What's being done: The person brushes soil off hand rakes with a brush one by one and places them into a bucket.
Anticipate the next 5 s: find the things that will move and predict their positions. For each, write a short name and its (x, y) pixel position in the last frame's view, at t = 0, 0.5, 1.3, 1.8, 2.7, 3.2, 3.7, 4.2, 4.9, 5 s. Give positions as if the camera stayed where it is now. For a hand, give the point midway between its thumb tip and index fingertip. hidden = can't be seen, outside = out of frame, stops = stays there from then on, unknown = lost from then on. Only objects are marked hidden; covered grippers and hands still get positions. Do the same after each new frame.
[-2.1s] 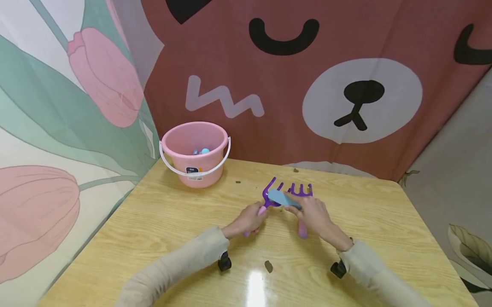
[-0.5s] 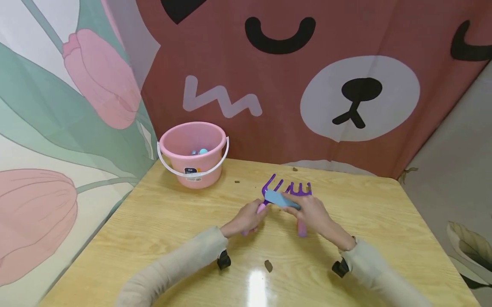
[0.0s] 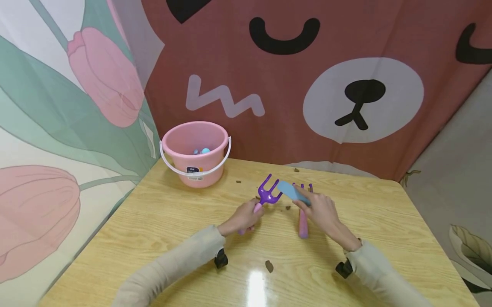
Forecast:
purple hand rake with pink handle: (261, 202) (257, 199) (258, 198) (260, 201) (267, 203) (261, 200) (253, 188) (246, 171) (232, 150) (230, 148)
light blue brush: (293, 193) (294, 193) (293, 198) (284, 194) (284, 186) (296, 186) (298, 187) (299, 189) stops
left hand: (265, 210) (260, 207) (262, 203) (266, 205) (273, 209) (267, 206) (258, 194) (250, 177) (238, 155) (235, 151)
right hand: (296, 194) (298, 195) (297, 200) (288, 196) (288, 188) (299, 188) (303, 189) stops

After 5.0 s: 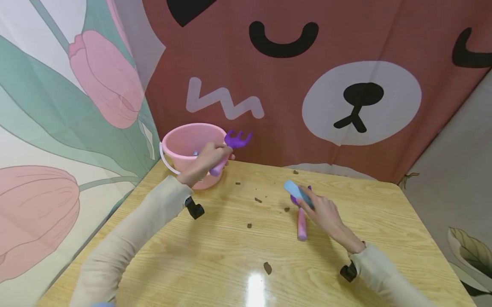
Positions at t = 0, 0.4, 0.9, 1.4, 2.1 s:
purple hand rake with pink handle: (229, 149) (211, 139) (199, 142) (196, 146) (196, 149)
left hand: (235, 152) (216, 143) (203, 144) (198, 146) (197, 146)

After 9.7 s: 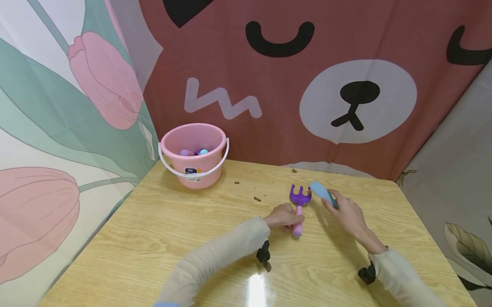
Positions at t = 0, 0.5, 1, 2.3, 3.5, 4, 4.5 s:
purple hand rake with pink handle: (299, 206) (299, 206) (293, 207) (268, 201) (264, 203) stops
light blue brush: (324, 194) (324, 194) (321, 195) (299, 196) stops
left hand: (302, 223) (303, 219) (297, 218) (272, 210) (268, 211) stops
right hand: (328, 196) (328, 196) (324, 197) (303, 198) (304, 194) (302, 195) (301, 196)

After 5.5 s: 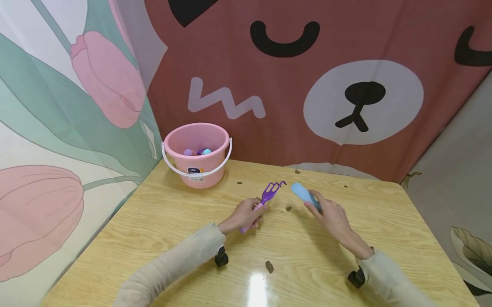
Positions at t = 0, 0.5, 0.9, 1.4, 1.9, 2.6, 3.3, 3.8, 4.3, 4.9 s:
light blue brush: (305, 195) (303, 196) (299, 196) (287, 190) (296, 183) (309, 186) (295, 194) (285, 198) (288, 198) (284, 204)
right hand: (309, 198) (307, 198) (303, 199) (292, 192) (298, 186) (313, 189) (298, 196) (290, 199) (292, 199) (290, 203)

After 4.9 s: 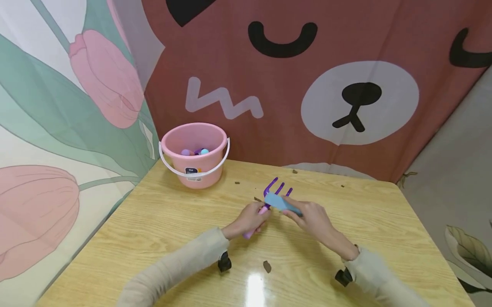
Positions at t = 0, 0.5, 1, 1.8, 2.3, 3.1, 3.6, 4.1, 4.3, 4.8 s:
purple hand rake with pink handle: (267, 206) (266, 206) (266, 207) (268, 208) (267, 207) (260, 200) (250, 184) (240, 165) (235, 156) (217, 145)
light blue brush: (281, 204) (287, 199) (290, 193) (286, 201) (287, 196) (299, 203) (297, 207) stops
left hand: (273, 213) (273, 214) (272, 214) (274, 213) (273, 215) (266, 207) (256, 192) (245, 167) (240, 159) (224, 150)
right hand: (288, 203) (292, 201) (291, 197) (289, 203) (293, 199) (302, 205) (300, 209) stops

